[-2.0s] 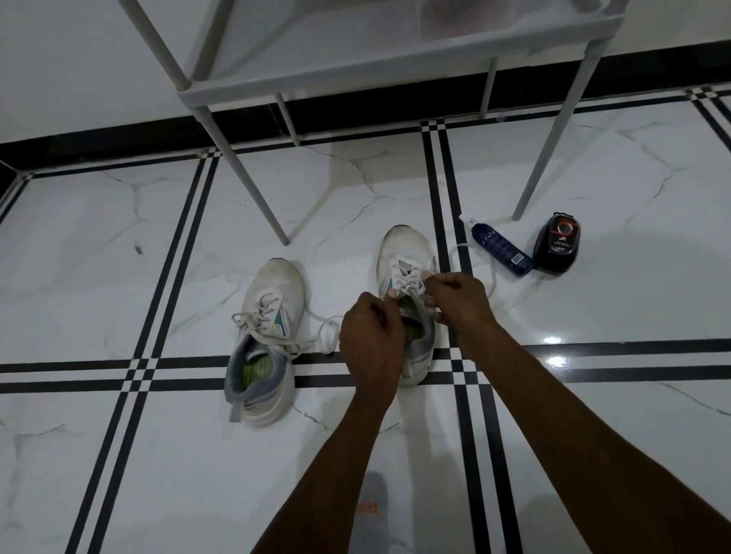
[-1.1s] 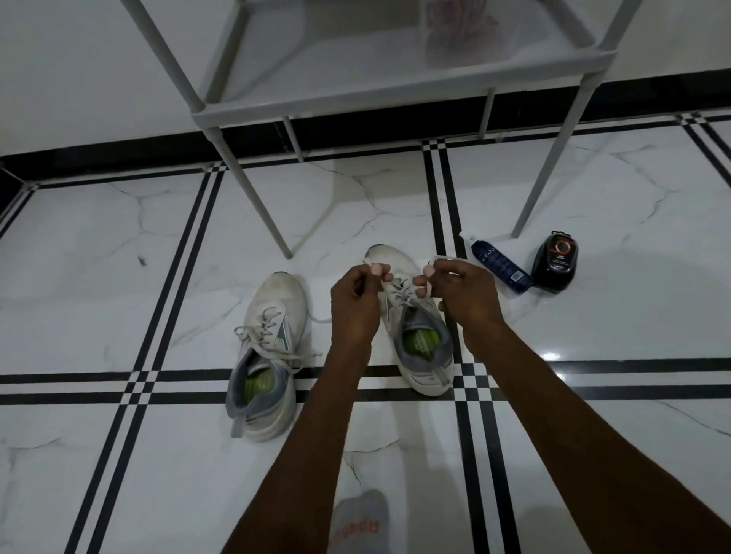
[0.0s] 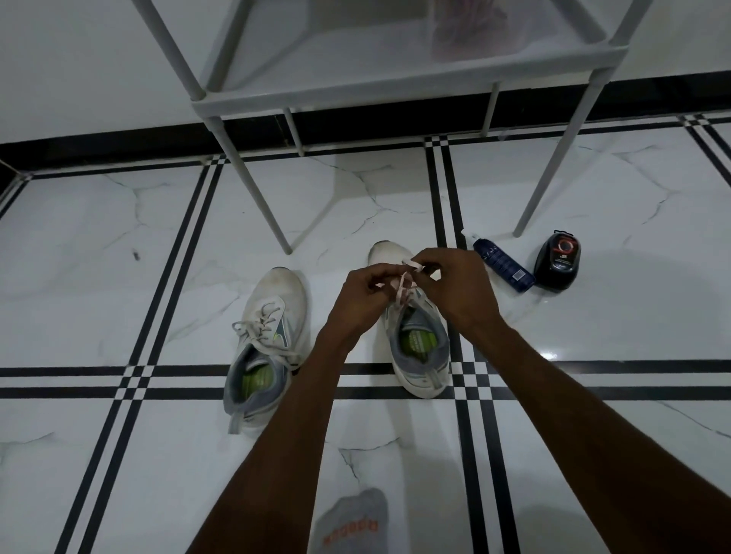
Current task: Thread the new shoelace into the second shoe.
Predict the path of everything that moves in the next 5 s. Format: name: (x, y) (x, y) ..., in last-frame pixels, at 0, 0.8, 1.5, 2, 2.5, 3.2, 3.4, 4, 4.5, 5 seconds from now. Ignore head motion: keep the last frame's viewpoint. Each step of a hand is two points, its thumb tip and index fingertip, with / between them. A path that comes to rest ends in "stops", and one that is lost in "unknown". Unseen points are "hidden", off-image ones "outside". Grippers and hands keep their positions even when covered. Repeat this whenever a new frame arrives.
white shoelace: (407, 280) (387, 278) (400, 288) (407, 295) (407, 299) (406, 298) (406, 292) (406, 283) stops
left hand: (395, 283)/(409, 272) (300, 238)/(291, 256) (368, 285)/(374, 301) (365, 304)/(352, 303) (395, 305)/(389, 313) (386, 291)/(387, 311) (375, 262)/(394, 282) (385, 276)/(401, 263) (397, 279)/(392, 273) (395, 282)/(394, 281)
right hand: (410, 271)/(408, 270) (405, 279)/(409, 273) (425, 268)/(423, 273) (478, 272)/(475, 273) (419, 311)/(426, 310) (423, 277)/(424, 308) (430, 236)/(411, 262) (414, 279)/(418, 257) (403, 278)/(421, 275) (403, 280)/(390, 285)

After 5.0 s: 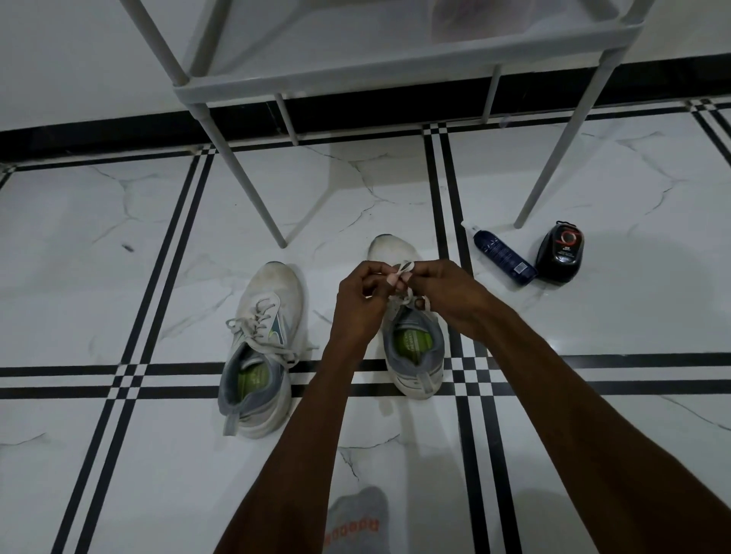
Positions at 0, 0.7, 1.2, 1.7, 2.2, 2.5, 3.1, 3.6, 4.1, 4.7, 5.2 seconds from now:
white shoelace: (404, 279) (406, 287) (400, 290) (402, 290) stops
left hand: (394, 278)/(393, 276) (397, 287)/(394, 286) (382, 278)/(393, 276) (399, 288)/(403, 275) (369, 292)/(368, 292) (363, 304)/(367, 303) (342, 301)/(340, 310) (343, 306)/(340, 307) (344, 308)/(342, 307) (384, 310)/(377, 301) (390, 304)/(382, 292)
right hand: (402, 275)/(389, 280) (408, 272)/(406, 269) (402, 294)/(407, 288) (401, 284)/(414, 285) (427, 287)/(432, 285) (439, 279)/(437, 289) (454, 276)/(449, 287) (454, 283)/(453, 288) (457, 282)/(453, 287) (427, 285)/(433, 282) (437, 303)/(433, 291)

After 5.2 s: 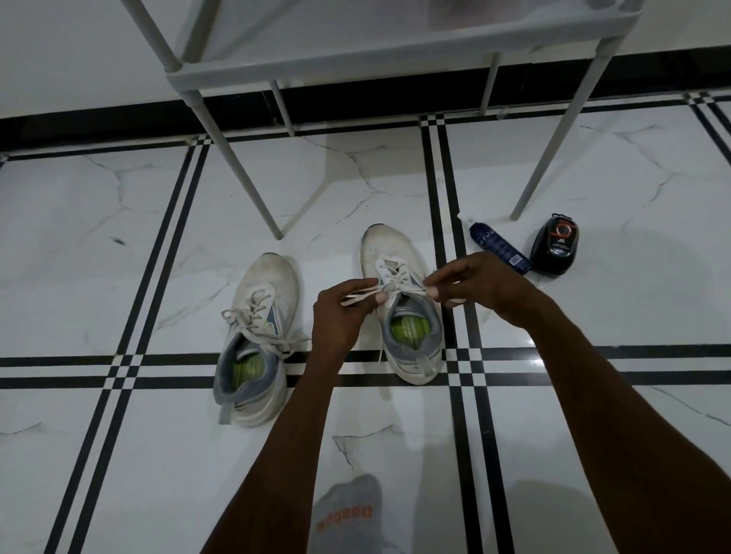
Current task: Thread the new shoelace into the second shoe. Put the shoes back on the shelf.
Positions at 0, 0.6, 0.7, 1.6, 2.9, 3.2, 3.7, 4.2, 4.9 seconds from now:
white sneaker (left foot): (256, 338) (256, 338) (256, 338) (256, 338) (308, 317) (342, 294) (346, 280) (233, 24) hidden
white sneaker (right foot): (403, 304) (403, 304) (403, 304) (403, 304) (375, 301) (402, 279) (410, 272) outside hidden
white shoelace: (397, 287) (400, 288) (400, 288) (403, 287) (419, 264) stops
left hand: (384, 295)/(377, 283) (364, 293)/(365, 295) (363, 292)/(364, 293) (387, 292)/(386, 291) (289, 295)/(296, 301) (344, 305)/(330, 290) (333, 292)/(325, 277) outside unknown
right hand: (431, 293)/(428, 282) (435, 286)/(434, 280) (435, 285)/(434, 281) (426, 292)/(427, 288) (379, 306)/(393, 285) (408, 298)/(430, 264) (421, 302)/(444, 264) outside unknown

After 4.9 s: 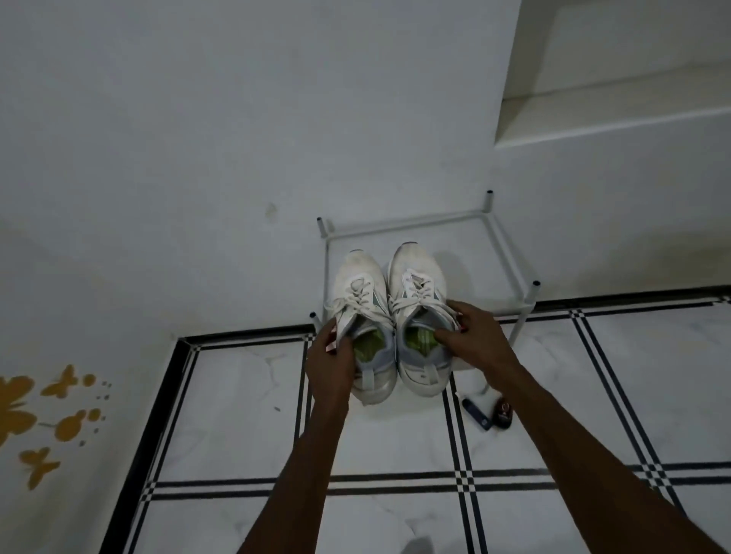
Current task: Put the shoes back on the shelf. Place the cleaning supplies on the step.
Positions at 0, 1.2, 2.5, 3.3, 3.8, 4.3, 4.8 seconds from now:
white sneaker (left foot): (363, 323) (348, 272) stops
white sneaker (right foot): (420, 318) (389, 269) stops
blue spray bottle: (475, 412) (475, 412) (487, 417) (639, 229) (571, 85) (526, 82) (522, 92)
black shoe polish sponge case: (503, 414) (503, 414) (519, 406) (682, 231) (637, 80) (556, 92) (557, 92)
left hand: (350, 330)/(340, 317) (434, 315)/(435, 314) (496, 417)/(482, 416) (658, 237)/(640, 225) (582, 96)/(566, 83) (528, 96)/(534, 80) (534, 104)/(512, 96)
right hand: (436, 339)/(435, 312) (461, 301)/(461, 295) (507, 414)/(524, 412) (659, 247)/(685, 235) (621, 94)/(637, 91) (543, 108)/(568, 97) (548, 103)/(576, 88)

